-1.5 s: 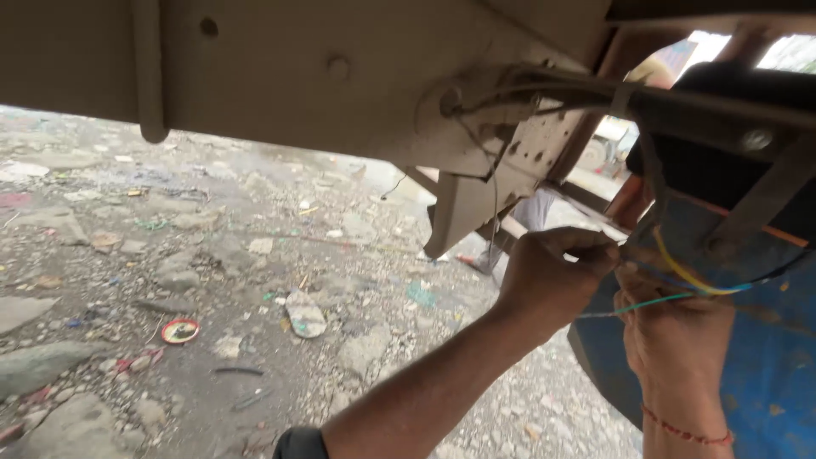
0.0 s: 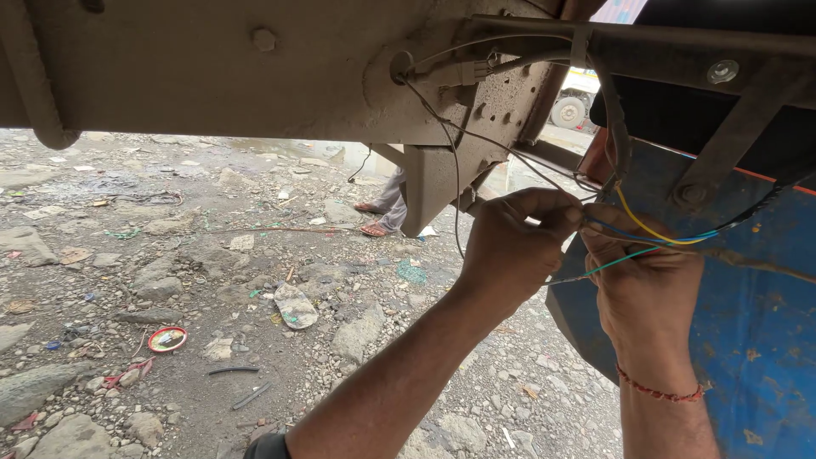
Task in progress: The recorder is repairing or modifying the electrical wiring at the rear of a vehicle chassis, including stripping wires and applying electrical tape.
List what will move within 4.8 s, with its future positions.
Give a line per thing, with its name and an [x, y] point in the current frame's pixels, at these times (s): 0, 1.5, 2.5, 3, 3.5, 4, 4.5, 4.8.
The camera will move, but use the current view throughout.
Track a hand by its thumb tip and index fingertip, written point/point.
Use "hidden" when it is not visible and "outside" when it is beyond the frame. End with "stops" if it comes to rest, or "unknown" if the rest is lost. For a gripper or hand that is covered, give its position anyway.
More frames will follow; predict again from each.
bundle of coloured wires: [632, 240] [628, 247] [633, 242] [638, 234] [636, 223] stops
left hand: [579, 216]/[581, 216] [573, 221]/[575, 225] [572, 217]/[575, 228] [573, 211]/[573, 215] [573, 205]/[571, 203] stops
right hand: [582, 223]/[588, 213] [571, 236]/[581, 229] [579, 237]/[617, 230] [581, 228]/[610, 218] [582, 222]/[591, 212] [576, 217]/[591, 204] [569, 216]/[582, 202] [580, 220]/[590, 219]

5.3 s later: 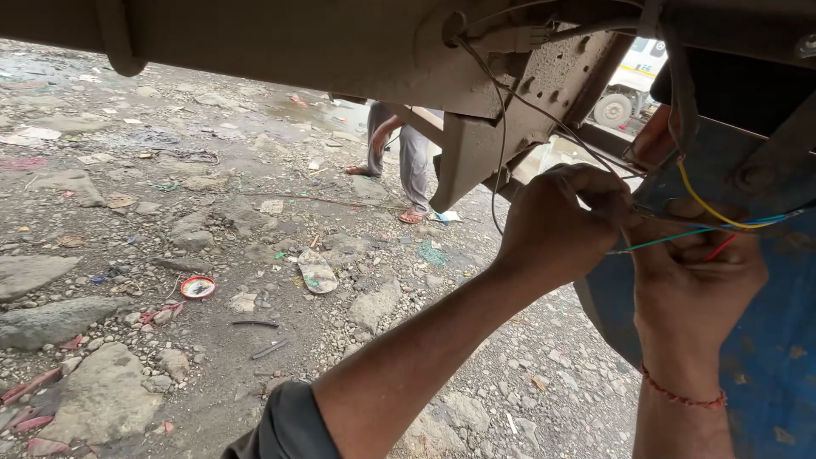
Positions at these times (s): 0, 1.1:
right hand: [624, 211]/[669, 206] [631, 217]/[665, 229]

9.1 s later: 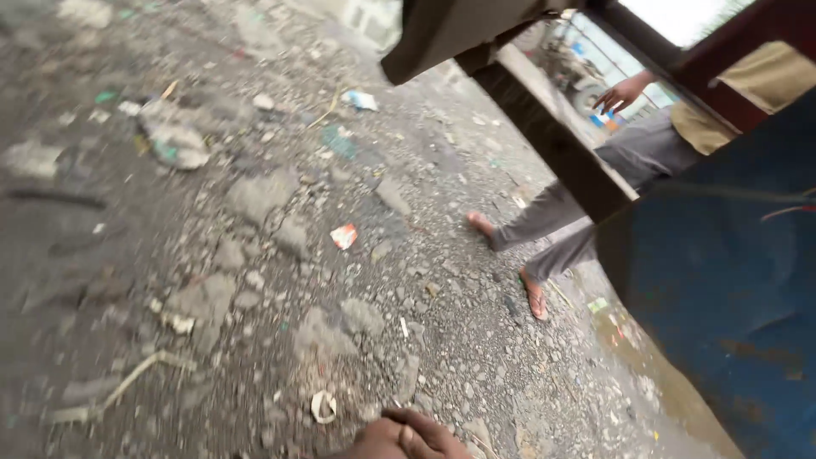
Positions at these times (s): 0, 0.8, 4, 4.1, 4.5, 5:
right hand: [402, 428]/[388, 414] [451, 412]/[449, 403] [350, 400]/[353, 382] [350, 400]/[352, 383] [376, 434]/[378, 421] outside

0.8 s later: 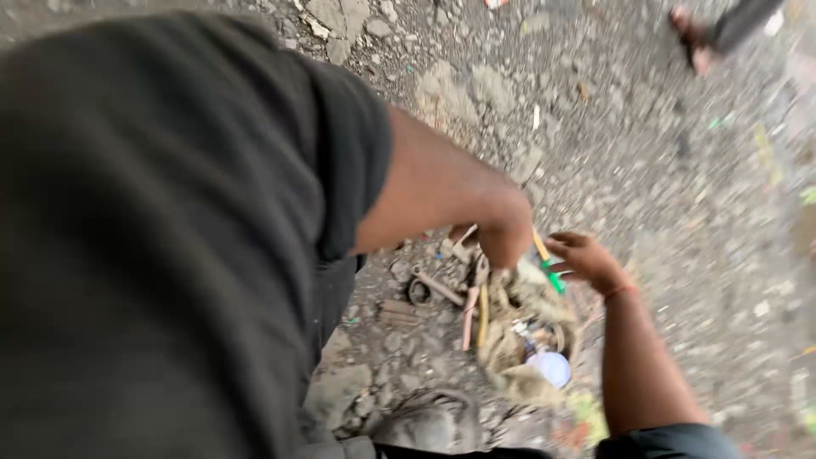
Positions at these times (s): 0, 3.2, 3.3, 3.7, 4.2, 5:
black electrical tape roll: [418, 292] [418, 292] [418, 292] [418, 292] [418, 292] [434, 299]
right hand: [550, 241]/[550, 236] [451, 204]/[457, 191] [450, 206]/[456, 193] [466, 244]/[469, 236] [436, 304]/[434, 292] [412, 298]/[413, 297]

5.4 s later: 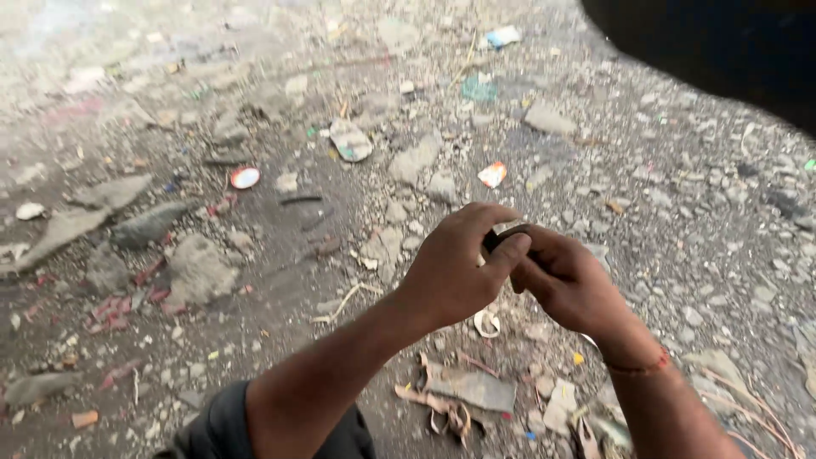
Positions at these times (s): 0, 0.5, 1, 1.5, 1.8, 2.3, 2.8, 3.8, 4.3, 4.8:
black electrical tape roll: [505, 237] [508, 248] [512, 230] [498, 222] [505, 230] [514, 235] [513, 241] hidden hidden hidden
left hand: [523, 243]/[511, 215] [465, 214]/[496, 201] [505, 241]/[503, 221] [485, 223]/[492, 231] [467, 210]/[484, 217] [491, 234]/[488, 241] [478, 234]/[482, 245] unknown
right hand: [510, 256]/[499, 256] [533, 288]/[517, 273] [516, 266]/[515, 257] [502, 254]/[498, 243] [507, 256]/[502, 248] [507, 257]/[506, 250] [512, 261]/[507, 262] unknown

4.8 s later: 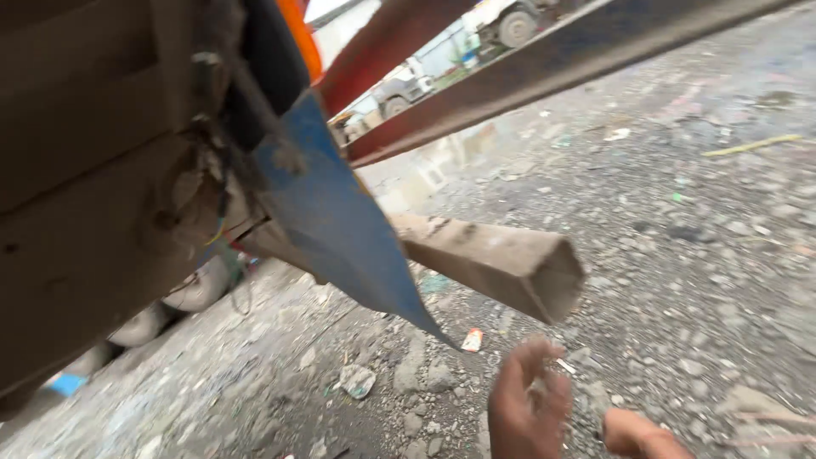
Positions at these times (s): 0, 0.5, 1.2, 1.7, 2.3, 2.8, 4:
black electrical tape roll: hidden hidden [612, 420] outside outside outside [446, 456]
left hand: [546, 370]/[552, 348] [508, 254]/[544, 238] [453, 320]/[488, 313] [431, 347]/[483, 329] [456, 364]/[494, 348] [514, 319]/[551, 317] outside
right hand: outside [625, 442]/[622, 442] [631, 439]/[623, 430] outside outside/[653, 453] outside outside

